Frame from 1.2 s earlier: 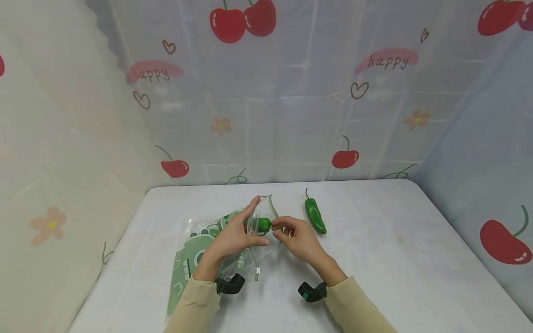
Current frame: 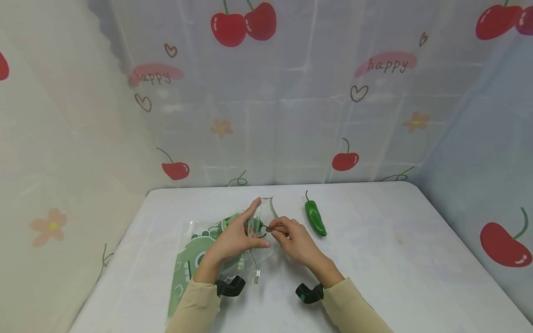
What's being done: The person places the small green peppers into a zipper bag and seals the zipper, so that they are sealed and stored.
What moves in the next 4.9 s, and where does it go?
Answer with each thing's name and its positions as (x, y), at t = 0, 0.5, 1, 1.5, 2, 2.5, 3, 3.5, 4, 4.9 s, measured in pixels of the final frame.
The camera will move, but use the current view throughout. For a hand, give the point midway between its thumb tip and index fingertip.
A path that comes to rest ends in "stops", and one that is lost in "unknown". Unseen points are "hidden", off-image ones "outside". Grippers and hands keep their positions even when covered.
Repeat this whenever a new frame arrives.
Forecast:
right hand: (272, 231) (273, 232) (279, 227) (288, 221) (302, 215) (315, 210) (320, 213) (319, 216) stops

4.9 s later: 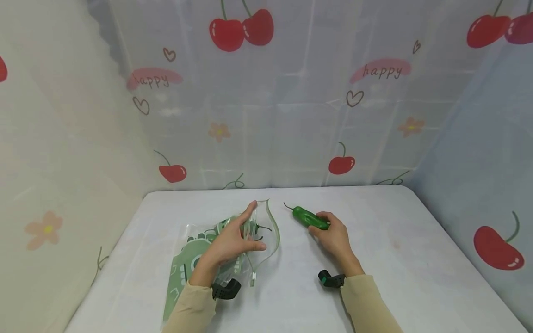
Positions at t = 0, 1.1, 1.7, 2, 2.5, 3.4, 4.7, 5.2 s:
small green pepper: (311, 219) (313, 214) (315, 208) (311, 211) (299, 217) (285, 225) (274, 225) (271, 227)
right hand: (317, 220) (317, 213) (318, 209) (315, 212) (304, 219) (290, 226) (284, 222) (286, 222)

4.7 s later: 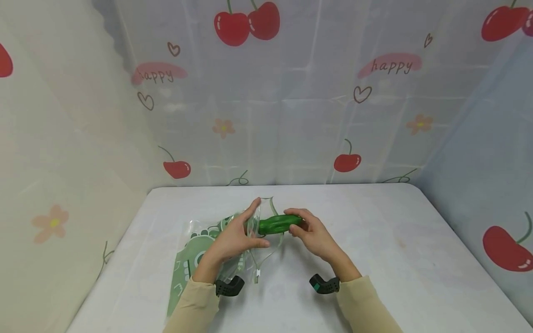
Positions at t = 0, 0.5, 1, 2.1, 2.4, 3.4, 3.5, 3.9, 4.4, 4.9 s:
small green pepper: (280, 224) (276, 225) (274, 226) (265, 228) (262, 229) (260, 228) (260, 228) (259, 228) (253, 227) (248, 226)
right hand: (289, 220) (291, 220) (292, 221) (286, 227) (284, 229) (279, 227) (279, 228) (278, 229) (273, 231) (271, 235)

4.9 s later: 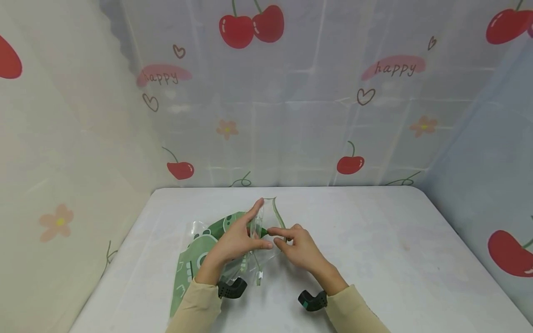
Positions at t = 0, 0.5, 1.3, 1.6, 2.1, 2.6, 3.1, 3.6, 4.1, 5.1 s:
clear zipper bag with green cartoon print: (222, 255) (222, 255) (222, 255) (223, 255) (224, 255) (227, 255) (230, 256) (233, 258) (234, 259) (237, 259)
left hand: (271, 221) (271, 221) (267, 219) (269, 217) (269, 213) (276, 225) (283, 232) (289, 237) (290, 243) (291, 252)
right hand: (273, 236) (277, 232) (286, 225) (285, 227) (285, 228) (287, 226) (287, 226) (288, 227) (290, 236) (291, 238)

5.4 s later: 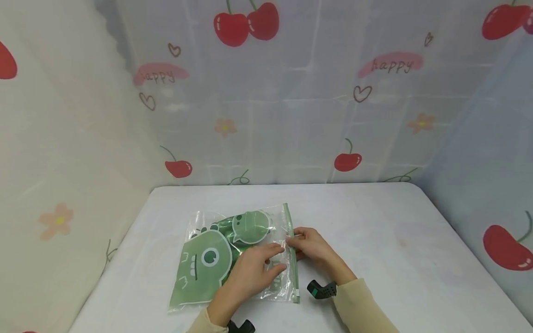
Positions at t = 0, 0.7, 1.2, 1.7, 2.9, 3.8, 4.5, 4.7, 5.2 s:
left hand: (288, 258) (289, 295) (292, 311) (301, 313) (304, 289) (303, 293) stops
right hand: (288, 238) (292, 255) (294, 268) (295, 270) (293, 266) (296, 285) (295, 283) stops

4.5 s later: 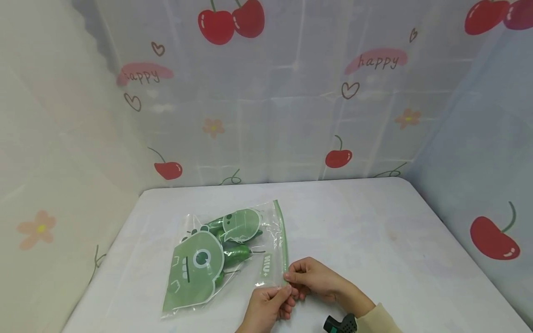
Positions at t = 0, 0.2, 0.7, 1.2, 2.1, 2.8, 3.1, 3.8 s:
right hand: (288, 281) (288, 280) (287, 277) (287, 271) (286, 264) (287, 259) (287, 257) (286, 252)

